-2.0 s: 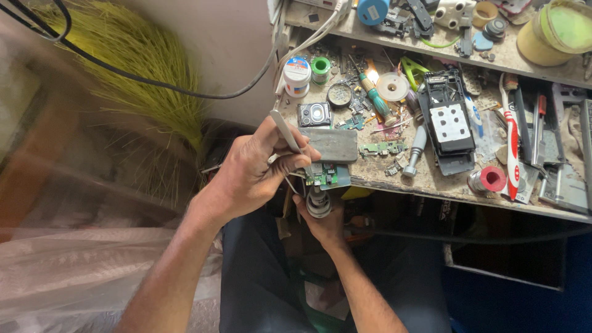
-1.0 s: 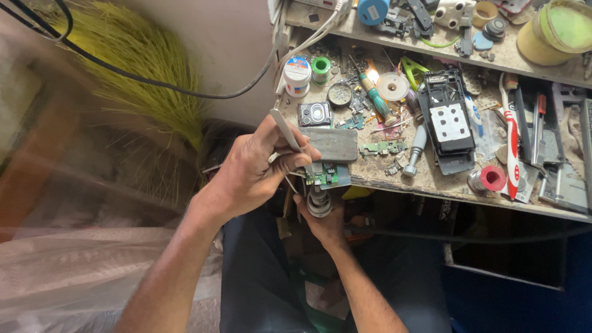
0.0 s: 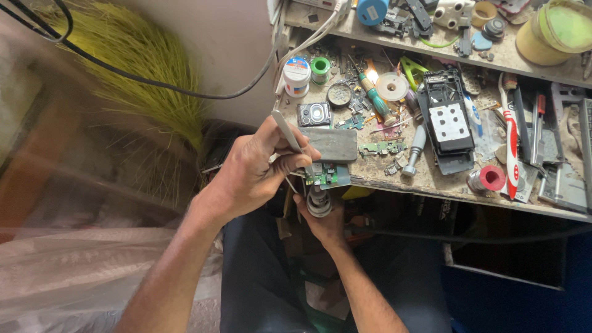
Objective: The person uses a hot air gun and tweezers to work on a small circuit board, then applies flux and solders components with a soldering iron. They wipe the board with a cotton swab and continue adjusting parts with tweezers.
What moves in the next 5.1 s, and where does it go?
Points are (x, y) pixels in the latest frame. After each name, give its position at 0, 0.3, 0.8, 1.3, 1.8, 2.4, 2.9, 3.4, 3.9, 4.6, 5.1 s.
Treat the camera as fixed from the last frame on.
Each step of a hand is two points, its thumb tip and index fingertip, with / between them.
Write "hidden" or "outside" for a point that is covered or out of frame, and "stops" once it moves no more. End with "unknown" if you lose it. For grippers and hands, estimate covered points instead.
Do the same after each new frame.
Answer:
grey hot air gun: (318, 203) (318, 203) (318, 203) (319, 204) (318, 203) (318, 202) (318, 203) (319, 203) (319, 204) (326, 222) (418, 222)
right hand: (295, 197)/(308, 183) (296, 197)/(310, 183) (295, 196)/(308, 183) (296, 197)/(308, 182) (295, 197)/(308, 184) (295, 198)/(308, 183) (295, 197)/(308, 184) (295, 197)/(308, 183) (294, 198)/(308, 184) (302, 220)/(313, 218) (378, 223)/(390, 230)

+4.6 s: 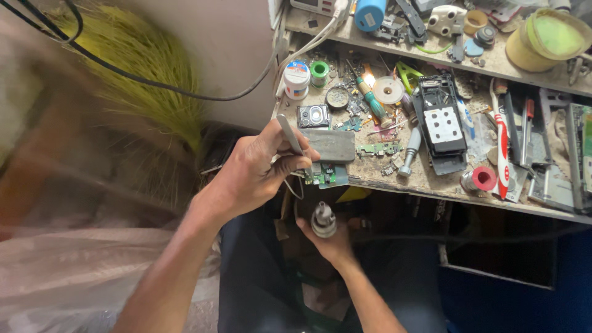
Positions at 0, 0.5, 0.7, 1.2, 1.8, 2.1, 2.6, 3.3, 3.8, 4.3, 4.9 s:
metal tweezers: (295, 144) (301, 139) (303, 137) (305, 137) (307, 138) (307, 138) (306, 138) (304, 137) (305, 135) (305, 135) (296, 137)
grey hot air gun: (324, 224) (413, 224) (431, 212) (504, 214) (578, 219) (579, 219) (573, 216) (568, 216) (567, 216) outside outside
left hand: (307, 160)/(295, 145) (313, 156)/(303, 142) (313, 155)/(305, 140) (316, 155)/(308, 140) (318, 155)/(308, 140) (317, 155)/(308, 139) (316, 156)/(307, 141) (315, 154)/(307, 139) (315, 155)/(307, 139) (309, 156)/(306, 139) (307, 155)/(299, 139)
right hand: (299, 222)/(311, 219) (375, 224)/(386, 231) (394, 212)/(402, 218) (463, 207)/(471, 211) (533, 201)/(535, 209) (534, 203)/(533, 210) (528, 201)/(527, 207) (523, 203)/(521, 211) (523, 205)/(525, 212) outside outside

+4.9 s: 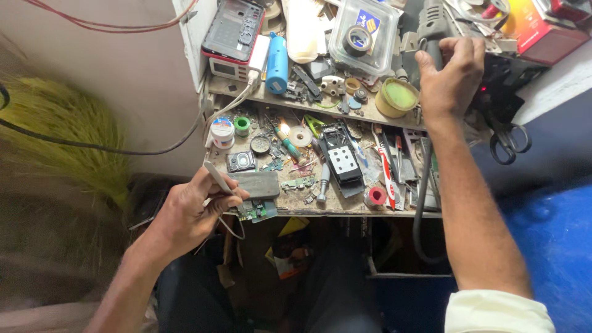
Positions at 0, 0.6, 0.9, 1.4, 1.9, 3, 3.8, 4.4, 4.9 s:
metal tweezers: (223, 183) (221, 188) (224, 184) (228, 183) (202, 180) (233, 229) (222, 206) (213, 187) (232, 315)
grey hot air gun: (432, 39) (422, 64) (422, 64) (422, 64) (422, 64) (422, 64) (422, 64) (422, 64) hidden
grey rectangular metal block: (255, 185) (255, 185) (255, 185) (255, 185) (255, 185) (377, 162) (362, 176) stops
green phone circuit board: (249, 198) (249, 198) (249, 198) (249, 198) (249, 198) (249, 198) (247, 180) (235, 186) (235, 186)
left hand: (235, 199)/(226, 185) (232, 200)/(224, 187) (237, 199)/(229, 184) (243, 200)/(232, 186) (217, 185)/(207, 176) (249, 226)/(228, 221) (262, 182)/(222, 149) (230, 194)/(213, 163) (231, 327)/(235, 323)
right hand: (418, 58)/(443, 50) (490, 90)/(523, 65) (475, 94)/(487, 81) (425, 155)/(434, 139) (286, 219)/(280, 195) (380, 174)/(391, 165) (282, 219)/(273, 207) (328, 188)/(315, 172) (254, 320)/(250, 301)

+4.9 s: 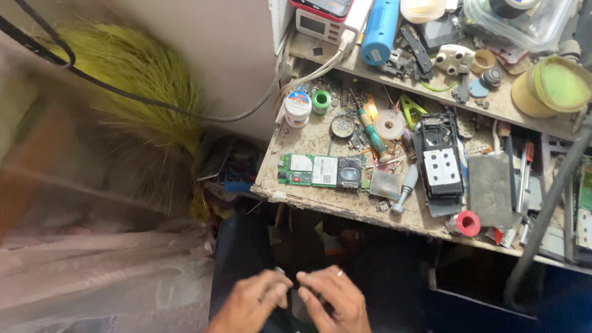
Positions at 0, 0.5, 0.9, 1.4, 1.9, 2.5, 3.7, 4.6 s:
metal tweezers: (282, 276) (309, 299) (310, 296) (325, 298) (406, 193) (382, 145) (310, 210) (319, 225)
left hand: (280, 287)/(284, 284) (310, 310)/(316, 309) (307, 305)/(304, 296) (305, 305)/(310, 276) (309, 260)/(308, 245) (352, 167)/(338, 152) (285, 206)/(284, 184) (289, 207)/(283, 190)
right hand: (304, 291)/(302, 273) (307, 307)/(306, 294) (314, 295)/(316, 287) (310, 299)/(313, 291) (390, 189)/(398, 175) (362, 138)/(366, 129) (302, 205)/(307, 194) (306, 214)/(312, 203)

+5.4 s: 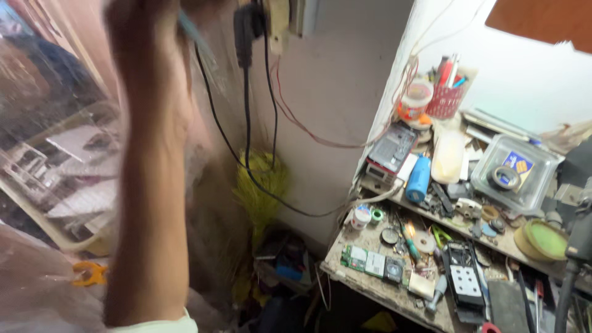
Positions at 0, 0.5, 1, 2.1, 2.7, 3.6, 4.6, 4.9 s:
metal tweezers: hidden hidden outside (290, 324) (284, 265) (295, 274) stops
blue soldering iron: (191, 32) hidden hidden (435, 332) (402, 332) (404, 317) (417, 320) (408, 320)
left hand: outside/(175, 4) (208, 36)/(217, 42) (228, 109)/(222, 99) (268, 302)/(294, 303) (297, 266)/(295, 259) (311, 275)/(309, 269) (313, 277)/(312, 271) (314, 276)/(313, 271)

